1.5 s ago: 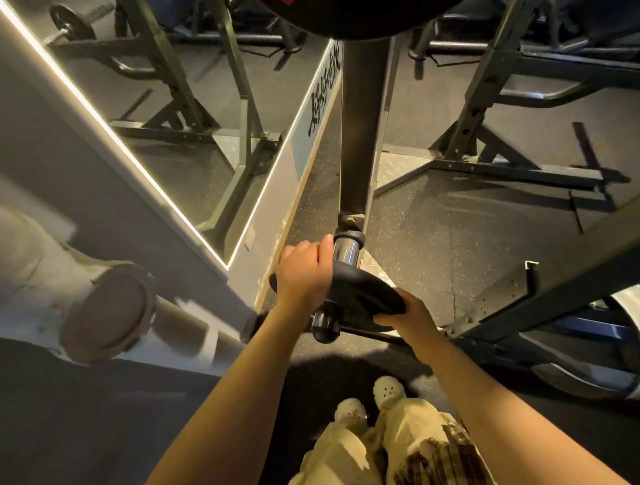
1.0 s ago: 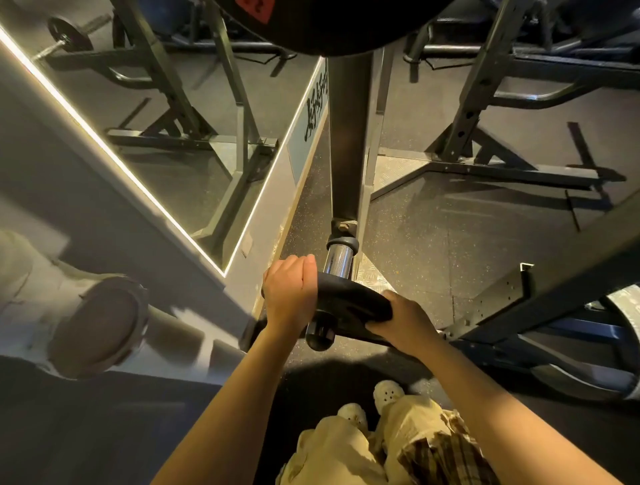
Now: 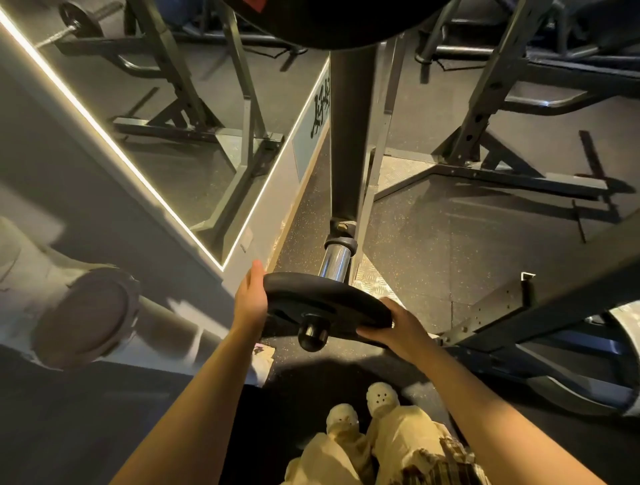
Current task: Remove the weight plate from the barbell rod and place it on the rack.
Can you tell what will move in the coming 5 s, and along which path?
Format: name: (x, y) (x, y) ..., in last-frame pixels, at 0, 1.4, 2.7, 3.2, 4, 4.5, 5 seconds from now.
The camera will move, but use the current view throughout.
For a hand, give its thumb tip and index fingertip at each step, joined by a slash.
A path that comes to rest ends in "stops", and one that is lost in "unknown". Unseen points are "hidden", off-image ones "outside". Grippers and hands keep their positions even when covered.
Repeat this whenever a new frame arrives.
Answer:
larger black weight plate: (322, 308) (313, 313) (315, 314) (308, 327) (308, 352) (478, 476) outside
left hand: (254, 258)/(270, 276) (237, 280)/(266, 301) (279, 269)/(277, 284) (248, 293)/(260, 301) (236, 317)/(256, 329) (389, 397)/(397, 398) outside
right hand: (355, 329)/(364, 310) (311, 314)/(318, 287) (354, 342)/(353, 322) (347, 347)/(346, 332) (350, 367)/(348, 351) outside/(535, 479) outside

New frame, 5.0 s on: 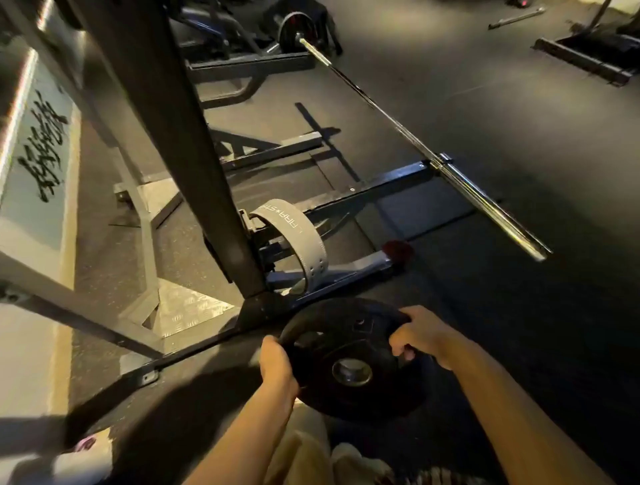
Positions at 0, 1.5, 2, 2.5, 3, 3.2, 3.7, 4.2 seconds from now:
larger black weight plate: (351, 362) (561, 267) (569, 254) (561, 253) (567, 253) (562, 255) (562, 247) (550, 249)
left hand: (278, 335)/(294, 338) (501, 265)/(509, 267) (525, 264)/(531, 262) (520, 262)/(517, 266) (539, 253)/(530, 253) (537, 257)/(521, 261) (541, 241)/(518, 253) (523, 252)/(508, 259)
right hand: (398, 353)/(398, 347) (586, 250)/(574, 249) (593, 243)/(581, 241) (582, 240)/(575, 236) (592, 254)/(593, 246) (587, 249)/(582, 244) (588, 250)/(582, 244) (575, 241)/(573, 232)

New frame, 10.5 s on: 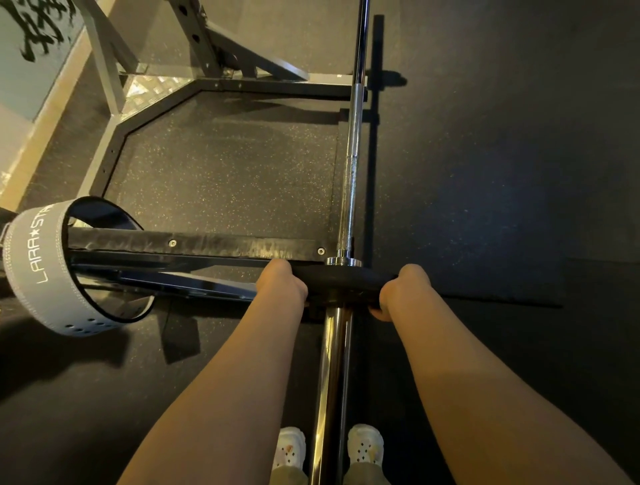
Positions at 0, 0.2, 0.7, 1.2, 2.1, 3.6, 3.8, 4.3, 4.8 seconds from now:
larger black weight plate: hidden hidden hidden (354, 301) outside hidden hidden hidden hidden

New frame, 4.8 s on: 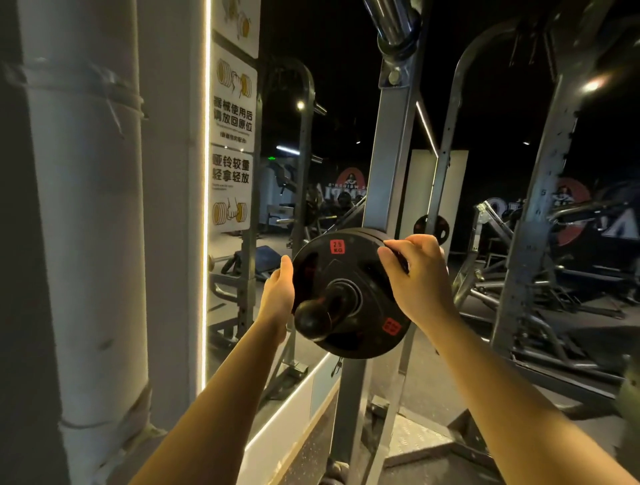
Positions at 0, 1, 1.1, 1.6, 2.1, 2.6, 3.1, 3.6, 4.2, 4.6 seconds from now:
small black 2.5 kg weight plate: (350, 295) (342, 299) (341, 299) (340, 301) (340, 303) (326, 311) (322, 315) (322, 314) (317, 317) (317, 317)
left hand: (287, 252)/(305, 268) (302, 308)/(298, 304) (302, 305)/(297, 301) (298, 261)/(293, 266) (292, 269)/(290, 276) (293, 330)/(307, 337) (267, 302)/(272, 312) (263, 302)/(277, 305) (252, 309)/(286, 308) (256, 323)/(291, 316)
right hand: (383, 248)/(385, 248) (312, 232)/(348, 218) (316, 232)/(349, 221) (359, 251)/(386, 255) (349, 245)/(377, 243) (278, 257)/(294, 222) (303, 241)/(333, 224) (309, 244)/(338, 236) (355, 271)/(366, 278) (335, 257)/(352, 263)

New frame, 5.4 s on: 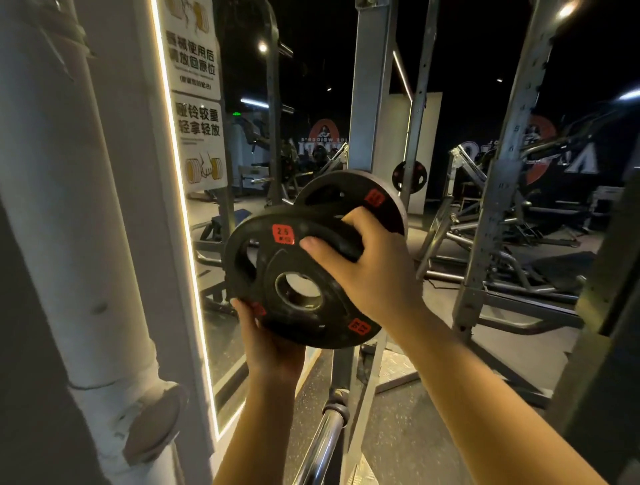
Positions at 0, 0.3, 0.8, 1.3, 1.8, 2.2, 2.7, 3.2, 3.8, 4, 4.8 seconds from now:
small black 2.5 kg weight plate: (302, 280) (309, 414) outside hidden hidden hidden hidden hidden hidden hidden hidden
left hand: (242, 296)/(281, 280) (258, 411)/(296, 388) outside/(448, 482) unknown
right hand: (306, 239)/(328, 233) (293, 385)/(313, 365) outside unknown

